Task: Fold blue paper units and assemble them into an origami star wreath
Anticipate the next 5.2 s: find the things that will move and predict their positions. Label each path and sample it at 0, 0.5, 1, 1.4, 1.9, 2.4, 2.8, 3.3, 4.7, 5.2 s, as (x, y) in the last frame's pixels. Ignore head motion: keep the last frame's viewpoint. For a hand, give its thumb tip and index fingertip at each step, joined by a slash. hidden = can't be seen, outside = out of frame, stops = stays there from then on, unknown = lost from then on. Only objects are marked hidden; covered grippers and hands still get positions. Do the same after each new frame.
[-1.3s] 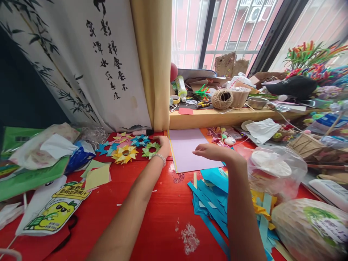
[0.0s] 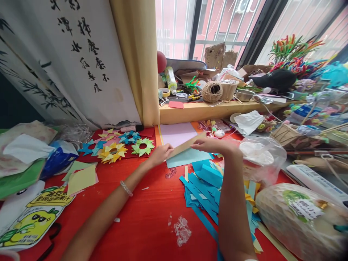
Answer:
lavender paper sheets: (178, 136) (170, 133) (179, 143) (182, 144) (182, 143) (181, 142) (180, 142) (180, 142) (174, 133) (174, 133)
stack of yellow and blue paper sheets: (188, 152) (184, 145) (197, 152) (195, 156) hidden hidden hidden (184, 165) hidden (181, 147)
right hand: (191, 146)/(193, 150) (192, 151)/(194, 152) (198, 152)/(199, 151) (205, 144)/(203, 137) (208, 151)/(201, 143) (208, 153)/(200, 144) (204, 151)/(201, 144) (193, 145)/(196, 130) (188, 135)/(179, 132) (190, 137)/(178, 133)

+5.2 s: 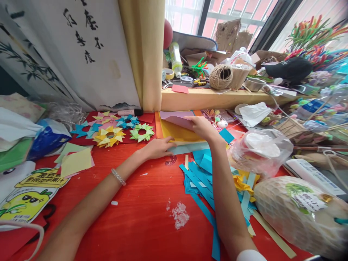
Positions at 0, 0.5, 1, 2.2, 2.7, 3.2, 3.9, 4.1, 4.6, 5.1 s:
lavender paper sheets: (178, 118) (177, 118) (176, 118) (193, 106) (182, 109) (179, 125) (179, 129) (177, 131) (179, 128) (180, 126)
stack of yellow and blue paper sheets: (183, 135) (182, 133) (179, 133) (177, 138) (149, 183) (110, 243) (119, 236) (121, 233) (117, 237) (117, 237)
left hand: (171, 149)/(175, 146) (173, 149)/(174, 143) (169, 142)/(168, 138) (134, 142)/(156, 142) unknown
right hand: (193, 124)/(180, 119) (194, 124)/(181, 118) (192, 123)/(182, 120) (216, 113)/(205, 102) (196, 111)/(190, 108) (140, 122)/(144, 116) (159, 138)/(159, 128) (159, 160)/(154, 141) (160, 148)/(161, 141) (154, 141)/(157, 135)

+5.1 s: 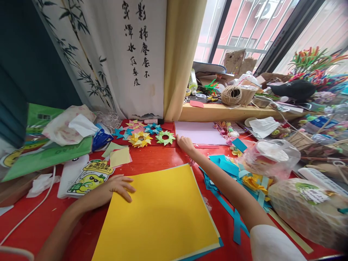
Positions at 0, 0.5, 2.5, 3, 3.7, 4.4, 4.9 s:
lavender paper sheets: (199, 133) (213, 132) stops
stack of yellow and blue paper sheets: (157, 215) (143, 195) (208, 133) (201, 139) (192, 132) (195, 136) (194, 135)
left hand: (128, 199)/(130, 202) (120, 179)/(126, 168) (187, 145)/(185, 143) (192, 151)/(191, 150) (184, 146)/(183, 146) (182, 150)/(181, 151) (183, 150)/(182, 149)
right hand: (176, 145)/(178, 140) (193, 150)/(192, 155) (218, 142)/(217, 134) (216, 127)/(213, 127) (190, 146)/(187, 146) (185, 157)/(178, 149) (187, 149)/(188, 152)

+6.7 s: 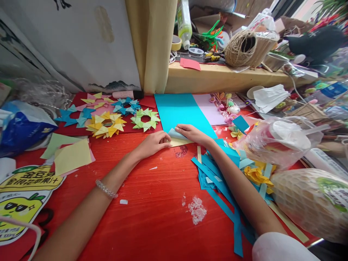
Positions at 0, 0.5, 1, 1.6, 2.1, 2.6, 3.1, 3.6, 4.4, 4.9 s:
left hand: (172, 144)/(171, 143) (174, 147)/(173, 141) (172, 141)/(172, 144) (172, 141)/(170, 145) (171, 141)/(170, 146) (170, 137)/(172, 139) (171, 131)/(172, 133) (171, 136)/(172, 138) stops
right hand: (174, 128)/(181, 134) (174, 137)/(175, 136) (176, 135)/(178, 136) (176, 135)/(180, 136) (176, 135)/(177, 137) (178, 130)/(171, 124) (175, 134)/(175, 137) (175, 139)/(175, 141) stops

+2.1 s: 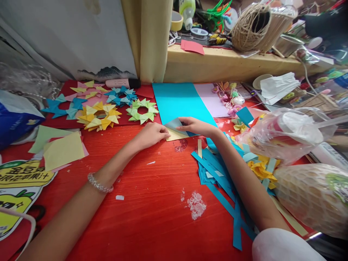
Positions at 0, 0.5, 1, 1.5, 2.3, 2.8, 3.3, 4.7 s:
stack of yellow and blue paper sheets: (181, 107) (182, 104) (176, 102) (175, 104) (174, 106) (174, 107) stops
left hand: (169, 134)/(168, 139) (169, 130)/(170, 132) (169, 123)/(171, 126) (170, 128)/(171, 131) (169, 129)/(171, 132) (170, 130)/(170, 134) stops
right hand: (175, 128)/(177, 130) (177, 123)/(170, 116) (174, 127)/(174, 130) (174, 133)/(174, 134) (174, 133)/(173, 134) (174, 134)/(173, 134) stops

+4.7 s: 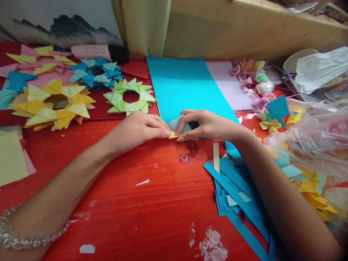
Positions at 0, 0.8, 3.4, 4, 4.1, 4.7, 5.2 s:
stack of yellow and blue paper sheets: (185, 93) (185, 93) (211, 127) stops

